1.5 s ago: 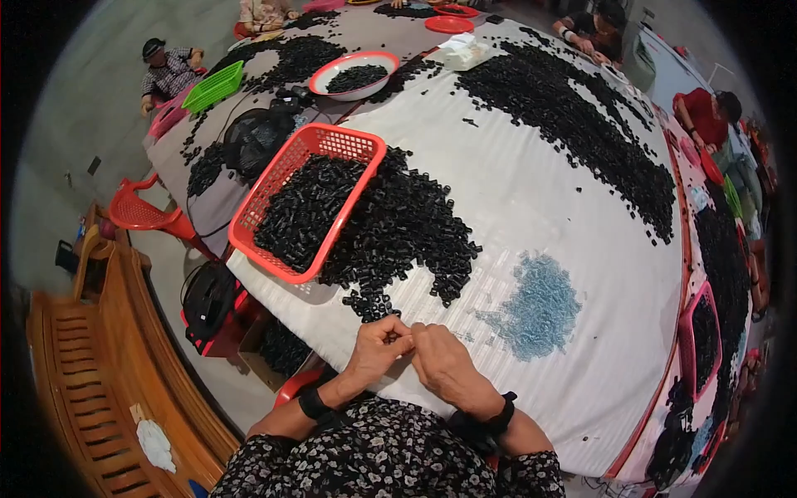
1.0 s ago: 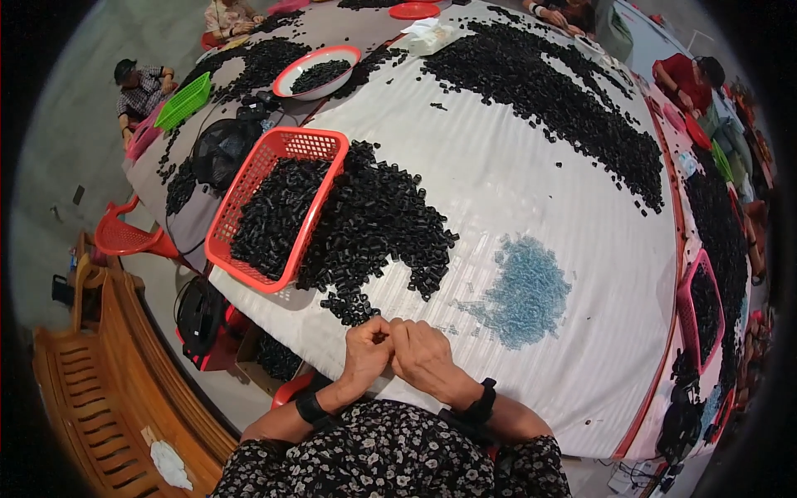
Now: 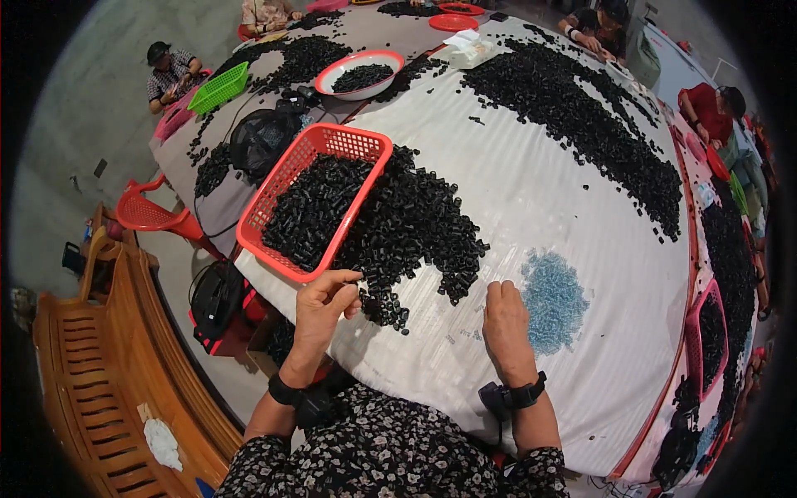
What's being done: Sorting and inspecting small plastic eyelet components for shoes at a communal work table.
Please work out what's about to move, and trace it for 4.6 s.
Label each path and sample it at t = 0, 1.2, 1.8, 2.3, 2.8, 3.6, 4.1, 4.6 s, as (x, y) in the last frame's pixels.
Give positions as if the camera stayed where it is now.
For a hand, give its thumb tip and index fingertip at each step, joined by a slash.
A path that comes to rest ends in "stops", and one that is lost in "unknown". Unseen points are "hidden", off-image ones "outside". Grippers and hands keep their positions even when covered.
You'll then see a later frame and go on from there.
left hand: (353, 288)/(358, 274) (347, 255)/(352, 244) (404, 272)/(411, 267) (413, 286)/(411, 278) (417, 301)/(417, 293) (408, 280)/(413, 268) (425, 309)/(430, 298) (434, 325)/(439, 314)
right hand: (493, 302)/(495, 299) (485, 295)/(485, 287) (482, 297)/(488, 294) (482, 298)/(488, 295) (478, 299)/(481, 294) (473, 301)/(475, 297) (467, 308)/(467, 303) (459, 317)/(460, 310)

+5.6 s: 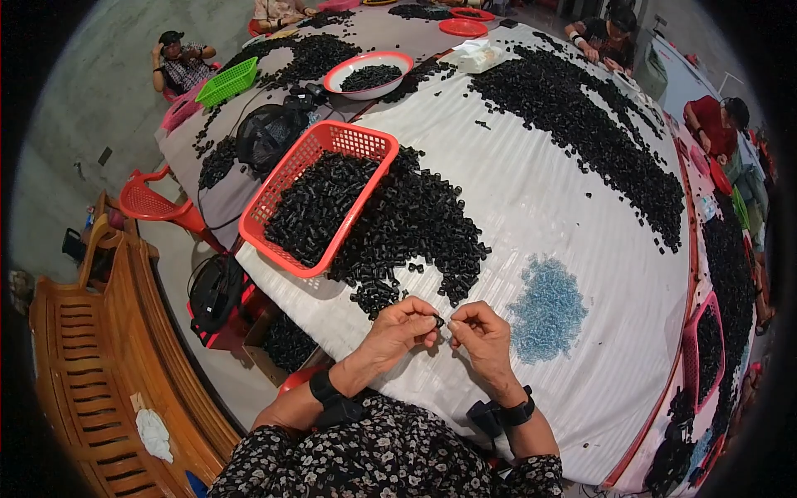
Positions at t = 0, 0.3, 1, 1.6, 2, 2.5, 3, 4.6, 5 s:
small black plastic eyelet piece: (438, 321) (439, 325) (430, 339) (413, 345) (406, 354) (399, 343) (402, 332) (368, 322) (392, 332)
left hand: (429, 319)/(433, 315) (431, 323)/(433, 321) (423, 338)/(421, 337) (409, 349)/(409, 345) (400, 355)/(405, 350) (395, 344)/(400, 341) (397, 335)/(400, 331) (362, 326)/(366, 321) (387, 335)/(391, 329)
right hand: (451, 323)/(454, 320) (452, 324)/(454, 322) (437, 340)/(438, 339) (419, 344)/(424, 346) (415, 336)/(425, 337) (420, 309)/(425, 306) (428, 307)/(429, 304) (421, 133)/(418, 131) (462, 321)/(463, 316)

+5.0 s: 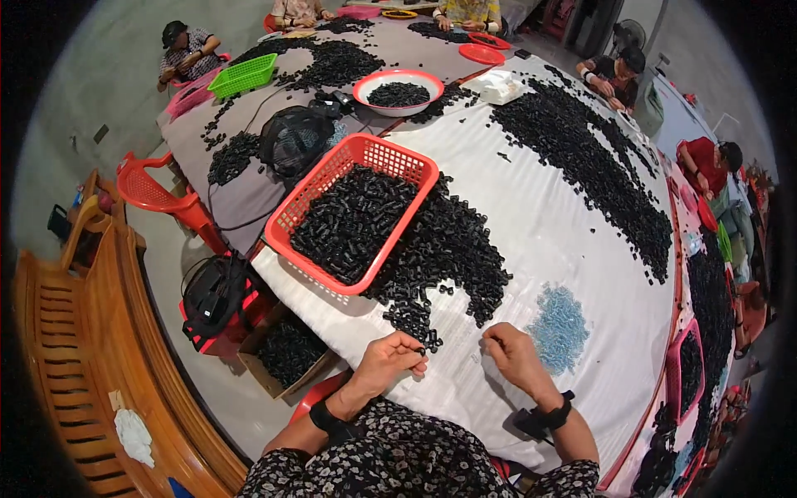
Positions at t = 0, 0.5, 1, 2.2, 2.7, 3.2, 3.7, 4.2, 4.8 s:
small black plastic eyelet piece: (421, 351) (415, 351) (431, 350) (454, 357) hidden hidden hidden hidden (439, 341)
left hand: (416, 354)/(420, 348) (413, 355)/(415, 350) (426, 353)/(429, 349) (451, 362)/(450, 359) (445, 361)/(440, 362) (444, 363)/(439, 366) (445, 357)/(439, 363) (444, 358)/(439, 361) (437, 344)/(442, 335)
right hand: (487, 341)/(487, 337) (445, 296)/(448, 292) (472, 337)/(464, 332) (461, 361)/(463, 357) (447, 372)/(452, 359) (443, 374)/(448, 360) (443, 368)/(448, 356) (445, 367)/(449, 357) (481, 352)/(487, 337)

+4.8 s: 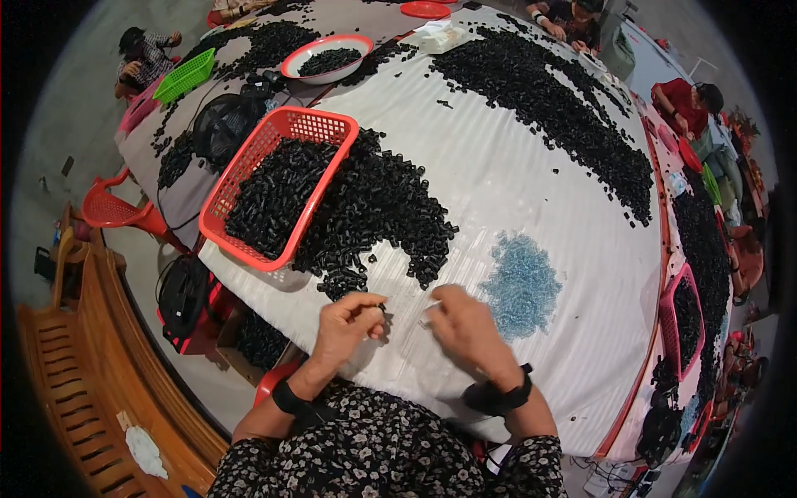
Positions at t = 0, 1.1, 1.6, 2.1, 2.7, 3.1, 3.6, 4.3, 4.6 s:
left hand: (378, 312)/(383, 301) (413, 285)/(430, 264) (364, 284)/(371, 273) (407, 277)/(409, 269) (402, 285)/(409, 277) (358, 261)/(358, 255) (372, 318)/(373, 308) (387, 293)/(394, 288) (401, 303)/(407, 292)
right hand: (429, 316)/(435, 299) (458, 270)/(456, 258) (447, 296)/(450, 292) (438, 301)/(446, 298) (450, 294)/(458, 291) (451, 293)/(457, 291) (448, 296)/(454, 294) (447, 297)/(453, 294) (442, 304)/(444, 298)

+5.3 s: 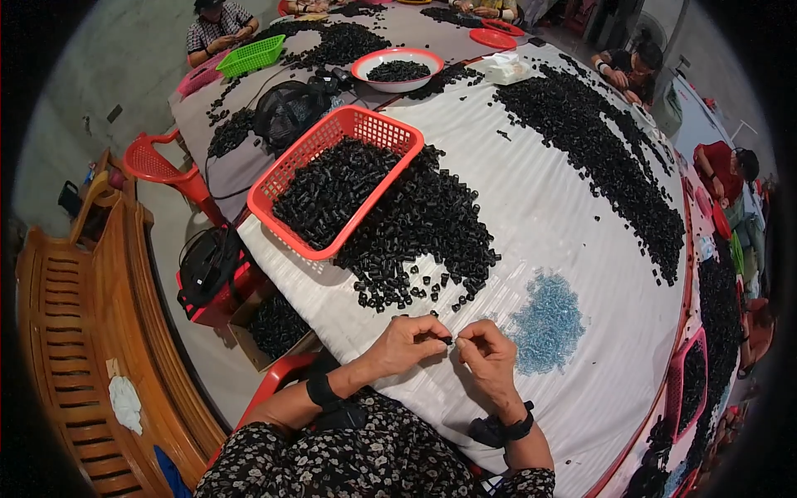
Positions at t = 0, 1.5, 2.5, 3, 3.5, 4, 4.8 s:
small black plastic eyelet piece: (447, 340) (440, 352) (437, 363) (436, 363) (437, 373) (432, 376) (418, 344)
left hand: (442, 347)/(446, 339) (437, 357)/(437, 355) (431, 365)/(432, 366) (431, 363)/(432, 365) (433, 370)/(434, 372) (427, 374)/(430, 373) (412, 343)/(418, 343)
right hand: (460, 341)/(462, 339) (448, 356)/(450, 353) (441, 366)/(446, 362) (439, 366)/(446, 364) (439, 377)/(449, 374) (434, 384)/(442, 376) (440, 323)/(442, 318)

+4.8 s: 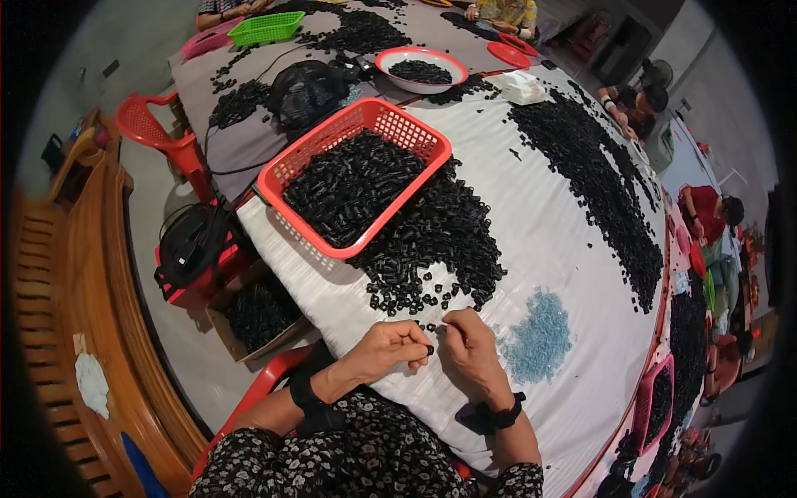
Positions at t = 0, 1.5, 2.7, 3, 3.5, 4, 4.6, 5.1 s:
small black plastic eyelet piece: (430, 350) hidden hidden (422, 334) hidden hidden hidden hidden
left hand: (423, 349)/(429, 349) (430, 346)/(424, 351) (435, 356)/(432, 356) (420, 339)/(430, 325) (397, 295)/(396, 296) (359, 220)/(360, 200) (434, 285)/(439, 281) (432, 304)/(437, 300)
right hand: (448, 330)/(450, 326) (431, 358)/(434, 341) (424, 366)/(425, 348) (468, 346)/(474, 333) (458, 356)/(465, 348) (456, 346)/(463, 341) (480, 329)/(483, 323) (481, 328)/(484, 323)

